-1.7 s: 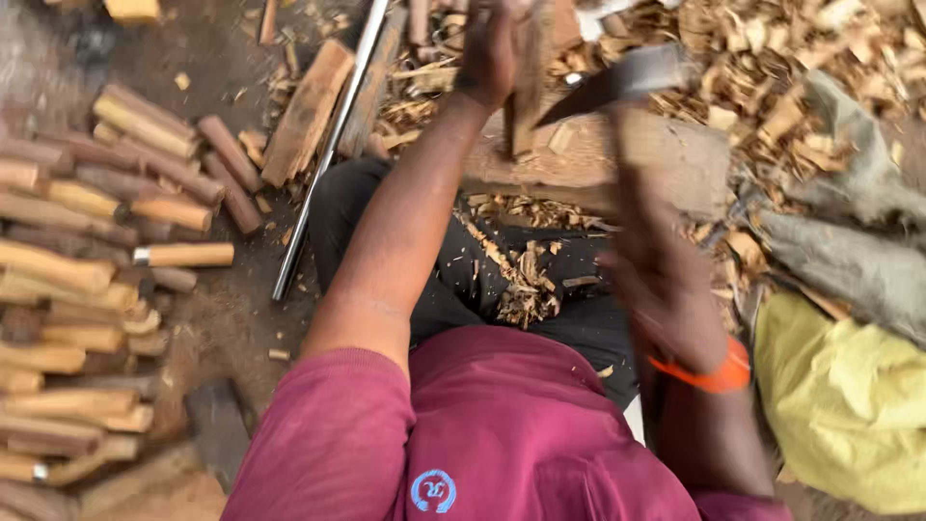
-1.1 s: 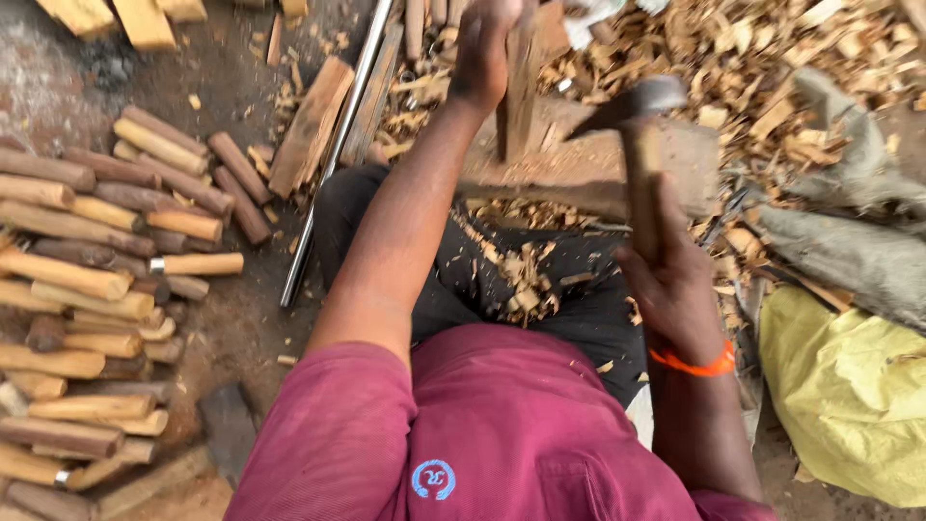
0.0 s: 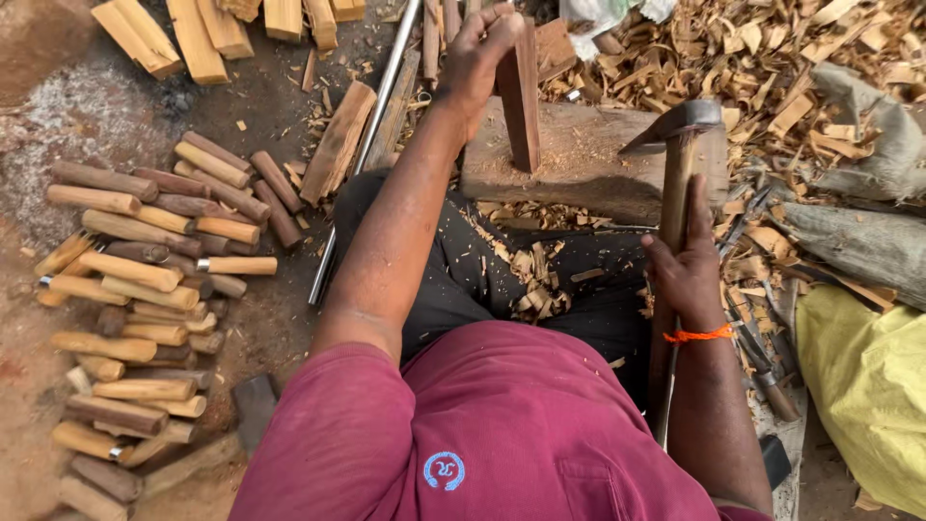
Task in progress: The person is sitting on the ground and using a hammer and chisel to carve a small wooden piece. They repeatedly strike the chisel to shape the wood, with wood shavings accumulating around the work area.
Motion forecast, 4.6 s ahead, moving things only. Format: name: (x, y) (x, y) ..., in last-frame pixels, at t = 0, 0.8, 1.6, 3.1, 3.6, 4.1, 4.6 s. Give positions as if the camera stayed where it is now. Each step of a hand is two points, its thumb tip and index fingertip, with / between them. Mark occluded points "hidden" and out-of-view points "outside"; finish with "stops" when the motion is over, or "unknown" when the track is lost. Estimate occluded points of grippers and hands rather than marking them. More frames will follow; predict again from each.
adze with curved steel head and wooden handle: (676, 188) (688, 213) (863, 119) (673, 144) outside (919, 143) (813, 274)
tapered reddish-brown wooden piece: (519, 98) (545, 132) (572, 90) (584, 119) (577, 104) (577, 99) (585, 101)
left hand: (515, 23)/(512, 10) (591, 74)/(567, 52) (580, 17)/(607, 34) (608, 49)/(612, 77) (598, 36)/(615, 59) (588, 28)/(617, 38) (602, 30)/(621, 44)
right hand: (645, 242)/(703, 175) (656, 261)/(717, 198) (780, 228)/outside (662, 208)/(705, 125) (749, 201)/(844, 104) (783, 184)/(832, 122) (834, 225)/outside

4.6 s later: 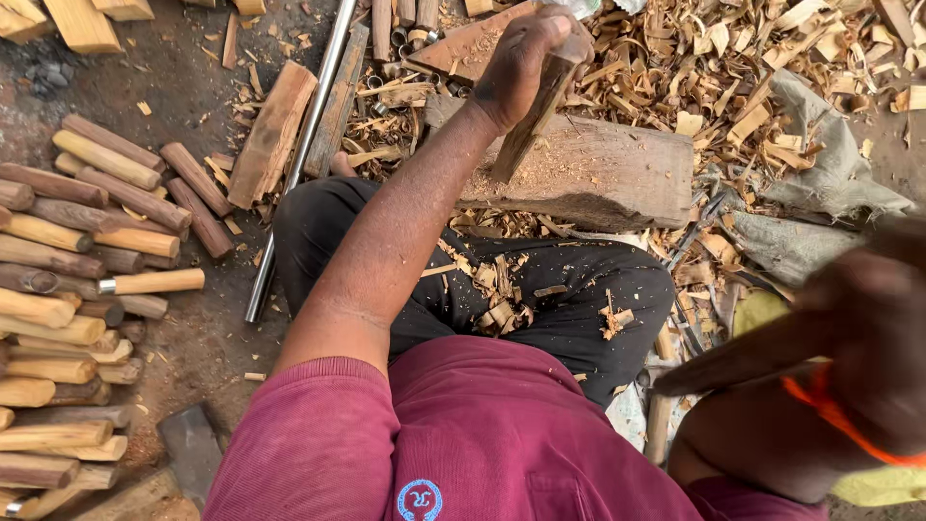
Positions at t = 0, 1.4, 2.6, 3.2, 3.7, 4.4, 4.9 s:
adze with curved steel head and wooden handle: (767, 344) (565, 197) (639, 191) (736, 172) (632, 160) (823, 160) (590, 222)
tapered reddish-brown wooden piece: (537, 111) (532, 101) (522, 124) (536, 132) (525, 110) (541, 128) (531, 122)
left hand: (557, 34)/(578, 49) (535, 23)/(571, 44) (528, 33)/(557, 59) (568, 59)/(566, 92) (538, 18)/(559, 46) (565, 48)/(582, 68) (553, 38)/(582, 50)
right hand: (791, 293)/(916, 204) (557, 251)/(586, 164) (613, 270)/(651, 193) (673, 276)/(749, 183) (619, 240)/(680, 167) (716, 272)/(830, 177) (600, 261)/(601, 187)

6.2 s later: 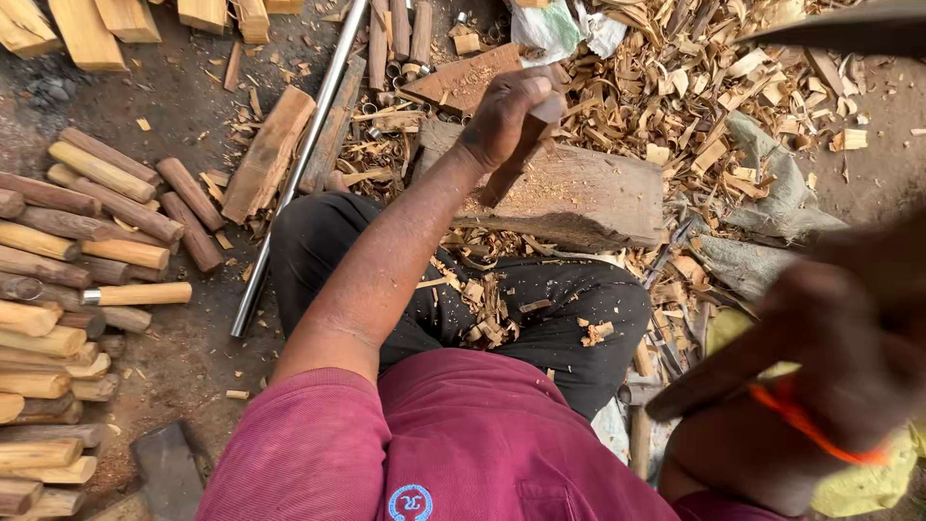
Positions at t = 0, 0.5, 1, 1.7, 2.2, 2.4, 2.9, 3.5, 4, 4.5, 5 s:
adze with curved steel head and wooden handle: (875, 260) (771, 169) (651, 170) (816, 217) (718, 186) (649, 211) (710, 211) (553, 224) (571, 246) (831, 247) (816, 213)
tapered reddish-brown wooden piece: (522, 152) (519, 147) (515, 147) (514, 140) (513, 135) (511, 134) (509, 135) (504, 128) (492, 145) (504, 144) (507, 142)
left hand: (542, 90)/(553, 112) (539, 88)/(553, 94) (537, 83)/(549, 97) (522, 69)/(544, 80) (529, 72)/(535, 73) (513, 62)/(534, 72) (523, 69)/(535, 75) (505, 49)/(518, 65) (510, 77)/(509, 67) (507, 73)/(531, 99) (509, 77)/(535, 91)
right hand: (763, 264)/(780, 272) (678, 272)/(722, 219) (632, 263)/(671, 202) (701, 279)/(775, 227) (639, 272)/(690, 201) (598, 253)/(647, 184) (610, 283)/(680, 207) (550, 278)/(561, 209) (555, 284)/(594, 221) (685, 295)/(784, 244) (689, 299)/(762, 230)

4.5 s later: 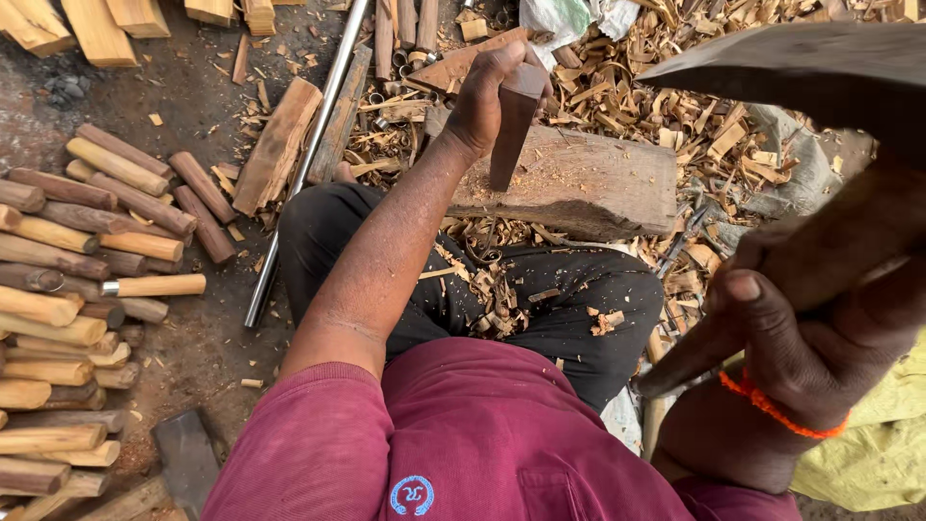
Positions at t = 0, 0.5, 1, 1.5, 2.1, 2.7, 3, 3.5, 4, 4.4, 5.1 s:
adze with curved steel head and wooden handle: (854, 224) (840, 191) (721, 156) (672, 154) (581, 202) (618, 168) (821, 318) (908, 183) (889, 160) (632, 160) (686, 149)
tapered reddish-brown wooden piece: (512, 127) (515, 125) (533, 137) (532, 136) (525, 126) (528, 121) (535, 123) (529, 118) (536, 123) (522, 124) (535, 123)
left hand: (514, 53)/(539, 80) (517, 58)/(544, 73) (557, 66)/(555, 98) (557, 57)/(563, 88) (543, 35)/(556, 63) (541, 41)/(570, 58) (557, 48)/(567, 72) (544, 37)/(564, 53) (558, 52)/(568, 69) (544, 41)/(563, 61) (568, 42)/(577, 53)
right hand: (697, 279)/(802, 222) (703, 284)/(781, 210) (684, 255)/(759, 199) (645, 224)/(714, 146) (591, 249)/(602, 177) (640, 245)/(673, 160) (831, 232)/(837, 228) (769, 259)/(834, 197) (750, 267)/(843, 207) (618, 204)/(682, 112) (678, 243)/(732, 190)

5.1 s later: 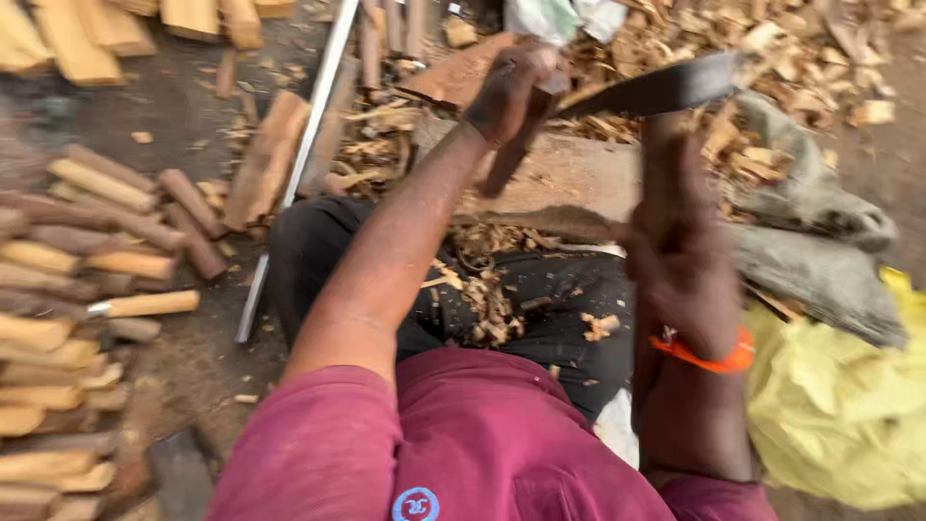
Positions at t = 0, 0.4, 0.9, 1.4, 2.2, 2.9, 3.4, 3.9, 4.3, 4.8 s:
adze with curved steel head and wooden handle: (666, 162) (634, 184) (836, 249) (641, 174) (812, 269) (763, 242) (696, 243) (616, 227) (597, 232) (592, 232)
tapered reddish-brown wooden piece: (521, 136) (522, 130) (521, 133) (516, 132) (521, 125) (515, 126) (494, 126) (469, 121) (565, 152) (447, 125)
left hand: (549, 58)/(560, 67) (545, 66)/(552, 77) (538, 59)/(552, 66) (530, 53)/(550, 74) (530, 49)/(557, 71) (513, 48)/(542, 70) (479, 45)/(528, 79) (434, 33)/(483, 63) (603, 115)/(607, 112) (441, 40)/(453, 52)
right hand: (662, 252)/(710, 201) (622, 233)/(679, 160) (712, 262)/(833, 181) (629, 256)/(677, 172) (683, 270)/(729, 244) (613, 274)/(657, 209) (611, 287)/(699, 211) (585, 273)/(623, 206) (574, 265)/(618, 208) (567, 264)/(613, 205)

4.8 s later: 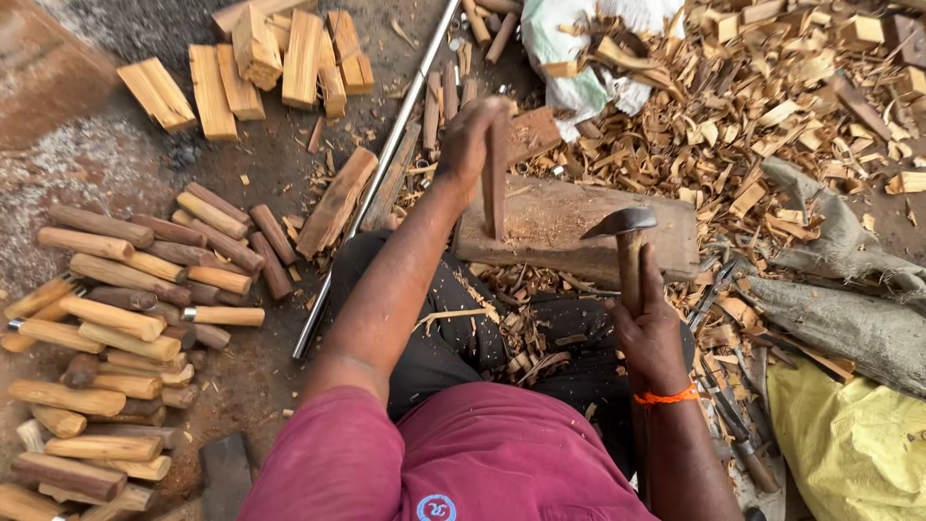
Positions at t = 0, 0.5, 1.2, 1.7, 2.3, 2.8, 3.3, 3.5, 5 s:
adze with curved steel head and wooden handle: (631, 272) (645, 289) (648, 296) (627, 267) (597, 233) (596, 222) (770, 348) (712, 219) (816, 256)
tapered reddish-brown wooden piece: (496, 174) (529, 171) (513, 173) (510, 176) (527, 181) (523, 180) (534, 192) (536, 197) (521, 175)
left hand: (496, 103)/(504, 114) (525, 118)/(532, 113) (504, 125)/(529, 124) (496, 111)/(532, 131) (525, 120)/(546, 131) (529, 124)/(555, 136) (542, 143)/(562, 161) (541, 140)/(560, 159) (525, 122)/(545, 142)
right hand: (607, 303)/(651, 246) (616, 315)/(655, 261) (617, 314)/(642, 278) (619, 311)/(650, 243) (601, 286)/(623, 213) (590, 251)/(619, 174) (750, 304)/(820, 210) (671, 296)/(701, 223) (733, 302)/(759, 244)

